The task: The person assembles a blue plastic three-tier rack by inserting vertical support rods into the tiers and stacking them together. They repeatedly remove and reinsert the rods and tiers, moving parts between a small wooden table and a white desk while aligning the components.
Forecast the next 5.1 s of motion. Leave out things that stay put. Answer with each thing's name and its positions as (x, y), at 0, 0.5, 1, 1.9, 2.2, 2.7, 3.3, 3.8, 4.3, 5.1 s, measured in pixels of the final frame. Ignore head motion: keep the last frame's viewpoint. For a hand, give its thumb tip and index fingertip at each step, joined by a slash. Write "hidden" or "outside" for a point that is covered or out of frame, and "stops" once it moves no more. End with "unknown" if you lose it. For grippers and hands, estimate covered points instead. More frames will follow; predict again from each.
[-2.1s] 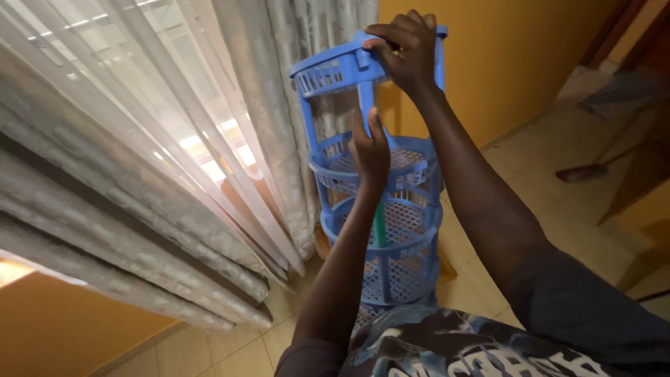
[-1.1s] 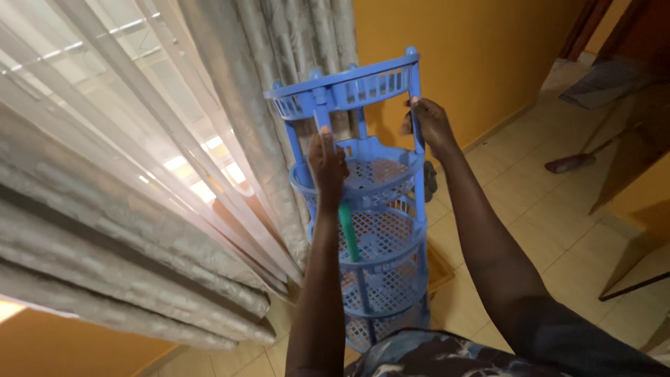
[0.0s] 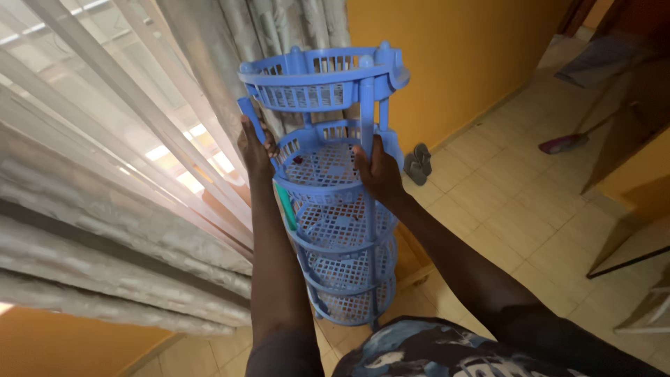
blue plastic tiered rack: (339, 225) (344, 225) (330, 227) (328, 224) (325, 224) (325, 224) (325, 224) (324, 226) (317, 227) (320, 221)
round blue basket tier: (321, 80) (324, 79) (310, 88) (320, 81) (316, 85) (316, 86) (312, 89) (310, 94) (292, 98) (287, 85)
blue plastic support rod: (256, 126) (262, 125) (247, 130) (256, 125) (253, 129) (248, 129) (248, 134) (245, 137) (231, 138) hidden
blue plastic support rod: (366, 134) (365, 131) (329, 138) (334, 128) (332, 135) (331, 141) (327, 146) (325, 155) (309, 157) (255, 145)
blue plastic support rod: (383, 113) (387, 114) (379, 132) hidden hidden hidden hidden hidden hidden (358, 114)
left hand: (240, 119)/(263, 128) (304, 145)/(303, 150) (332, 142)/(333, 144) (342, 143)/(337, 147) (337, 146)/(334, 152) (339, 157)/(327, 150) (335, 165)/(328, 160) (337, 175)/(324, 170) (320, 170)/(306, 174) (266, 157)/(264, 161)
right hand: (357, 153)/(363, 144) (354, 147)/(358, 146) (368, 106)/(376, 82) (341, 68)/(339, 49) (324, 85)/(326, 61) (324, 96)/(324, 73) (318, 99)/(318, 77) (321, 101)/(321, 77) (295, 109)/(297, 80) (354, 133)/(352, 132)

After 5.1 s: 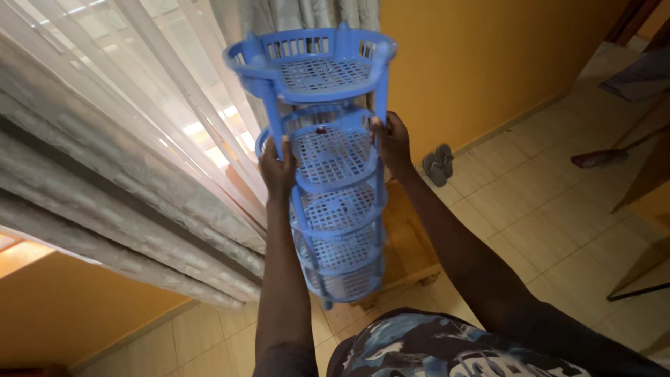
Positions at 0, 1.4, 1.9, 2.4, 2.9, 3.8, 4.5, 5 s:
blue plastic tiered rack: (333, 207) (357, 213) (362, 212) (356, 214) (357, 204) (331, 205) (329, 212) (333, 209)
round blue basket tier: (312, 67) (287, 72) (310, 24) (304, 53) (324, 58) (288, 68) (272, 77) (284, 23)
blue plastic support rod: hidden hidden hidden (398, 70) (402, 93) (337, 118) (326, 109) (344, 111)
blue plastic support rod: hidden hidden (325, 82) (323, 84) (336, 88) (355, 94) (344, 97) (374, 100)
blue plastic support rod: (275, 126) (254, 141) (266, 122) (261, 117) (271, 118) hidden (273, 122) (294, 87)
blue plastic support rod: (381, 103) (327, 105) (342, 112) (329, 114) (320, 107) (238, 120) (231, 137) (248, 122)
left hand: (285, 139)/(283, 142) (335, 95)/(329, 84) (343, 106)/(338, 104) (333, 108)/(327, 101) (322, 101)/(316, 83) (264, 121)/(241, 124) (333, 105)/(330, 92) (348, 113)/(349, 116)
right hand: (375, 121)/(373, 120) (313, 75)/(315, 49) (334, 17)/(350, 9) (310, 47)/(320, 20) (415, 63)/(442, 48) (331, 144)/(342, 147) (367, 103)/(370, 103) (335, 10)/(339, 9)

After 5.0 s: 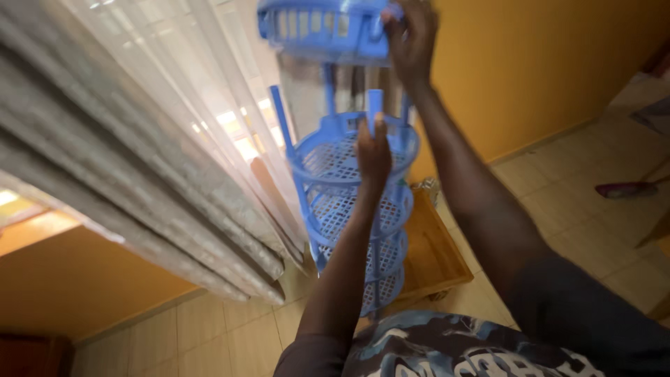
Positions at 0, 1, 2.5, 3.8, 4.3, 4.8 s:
blue plastic tiered rack: (354, 209) (363, 191) (338, 165) (338, 165) (338, 165) (343, 190)
round blue basket tier: (337, 26) (343, 37) outside outside hidden hidden
blue plastic support rod: (375, 115) (392, 138) hidden hidden (343, 137) (353, 153)
blue plastic support rod: (405, 108) (407, 99) hidden hidden (371, 97) (378, 106)
blue plastic support rod: (330, 89) (329, 95) hidden hidden (307, 96) (306, 104)
blue plastic support rod: (282, 118) (297, 139) hidden hidden (269, 127) (269, 144)
left hand: (380, 118)/(379, 121) (399, 138)/(395, 139) (587, 204)/(585, 204) (498, 190)/(504, 191) (342, 197)/(343, 201) (344, 185)/(349, 180)
right hand: (381, 19)/(384, 18) (424, 48)/(427, 32) outside (516, 212)/(519, 212) (364, 160)/(368, 157) (350, 136)/(341, 148)

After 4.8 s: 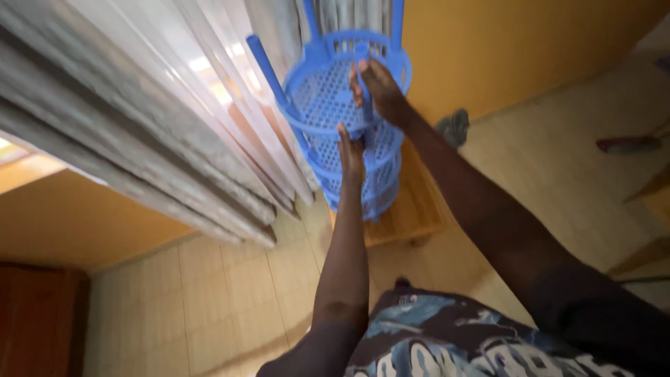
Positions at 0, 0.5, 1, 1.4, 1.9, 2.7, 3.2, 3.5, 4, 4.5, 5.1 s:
blue plastic tiered rack: (351, 128) (367, 169) (368, 177) (371, 183) (374, 184) (368, 178) (361, 171) (369, 159) (364, 164) stops
blue plastic support rod: (364, 84) (364, 54) (366, 48) (370, 56) (373, 61) (368, 98) (405, 130) stops
blue plastic support rod: (398, 23) (422, 28) (425, 28) (431, 29) (443, 37) (446, 57) (450, 61) (447, 68) (432, 70) (441, 80) (435, 122)
blue plastic support rod: (311, 19) (338, 28) (337, 23) (346, 25) (355, 20) (357, 36) (380, 33) (401, 22) (404, 25) (412, 34) (420, 43)
blue plastic support rod: (268, 71) (275, 48) (275, 53) (281, 50) (290, 44) (283, 53) (291, 41) (298, 28) (306, 26) (307, 26) (325, 37)
left hand: (353, 123)/(358, 118) (338, 100)/(365, 113) (340, 104)/(370, 109) (343, 102)/(370, 104) (342, 100)/(373, 105) (342, 124)/(365, 125) (310, 115)/(336, 119) (293, 115)/(323, 119) (369, 125)/(379, 119) (368, 118)/(359, 126) (360, 127)/(344, 136)
right hand: (362, 61)/(350, 78) (368, 10)/(352, 39) (364, 29)/(360, 60) (373, 19)/(354, 42) (383, 17)/(362, 52) (367, 81)/(374, 84) (406, 143)/(412, 126) (378, 152)/(391, 137) (375, 138)/(375, 121) (407, 44)/(392, 59) (405, 55)/(383, 90)

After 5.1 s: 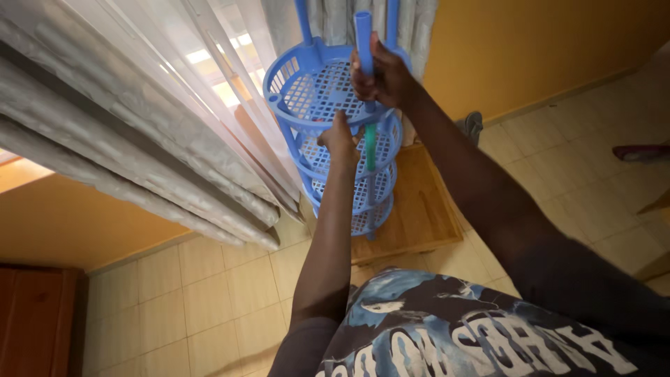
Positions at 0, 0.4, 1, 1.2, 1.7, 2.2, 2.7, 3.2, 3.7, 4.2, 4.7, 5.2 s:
blue plastic tiered rack: (343, 147) (342, 145) (344, 139) (345, 139) (346, 134) (354, 128) (350, 140) (353, 151) (365, 161) (366, 159) (364, 158) (364, 164)
blue plastic support rod: (365, 58) (356, 67) (365, 41) (365, 47) (361, 83) stops
blue plastic support rod: (393, 23) (394, 28) (404, 19) (407, 21) (409, 22) (415, 43) (396, 48) (385, 28) (365, 34) (355, 30) (347, 21) (351, 29)
blue plastic support rod: (304, 21) (308, 24) (315, 17) (316, 16) (321, 11) (367, 9) (392, 11) (410, 8) (420, 21) (413, 19) (405, 13) (423, 17)
left hand: (344, 112)/(330, 123) (339, 119)/(323, 134) (335, 122)/(324, 132) (336, 122)/(336, 128) (324, 133)/(325, 133) (298, 114)/(313, 117) (398, 141)/(373, 127) (367, 96)/(345, 86) (364, 94)/(344, 85) (360, 96)/(341, 88) (357, 97)/(338, 90) (356, 110)/(336, 99)
right hand: (377, 34)/(359, 70) (372, 41)/(361, 91) (390, 19)/(364, 54) (369, 46)/(361, 52) (408, 36)/(426, 20) (399, 24)/(409, 52) (383, 23)/(388, 49) outside/(357, 22) outside/(343, 19) (345, 1)/(340, 33) (346, 1)/(334, 38) (346, 23)/(341, 43)

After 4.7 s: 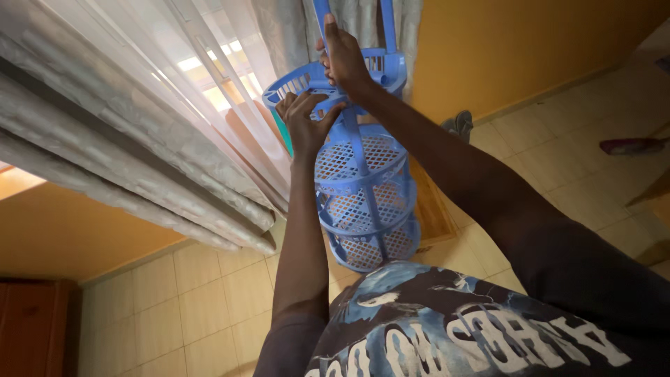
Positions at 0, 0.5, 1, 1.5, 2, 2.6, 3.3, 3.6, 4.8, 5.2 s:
blue plastic tiered rack: (356, 165) (356, 172) (349, 168) (346, 173) (332, 168) (357, 160) (356, 159) (362, 156) (357, 158) (356, 149)
blue plastic support rod: (328, 37) (332, 43) (337, 99) stops
blue plastic support rod: (388, 26) (405, 29) (396, 12) (415, 30) (391, 39) (386, 59) (381, 63) (385, 64) (375, 61) (372, 97)
left hand: (345, 107)/(327, 101) (345, 119)/(326, 109) (331, 120)/(312, 112) (303, 116)/(296, 109) (353, 134)/(337, 144) (351, 129)/(350, 129) (350, 131)/(349, 130) (348, 132)/(349, 131) (340, 153)/(338, 147) (364, 159)/(364, 152)
right hand: (331, 16)/(322, 51) (333, 37)/(329, 56) (370, 28)/(370, 21) (404, 29)/(400, 57) (396, 26)/(381, 58) (371, 51)/(378, 80) (363, 56)/(368, 81) (378, 60)/(384, 90) (375, 48)/(365, 62) (361, 91)/(374, 102)

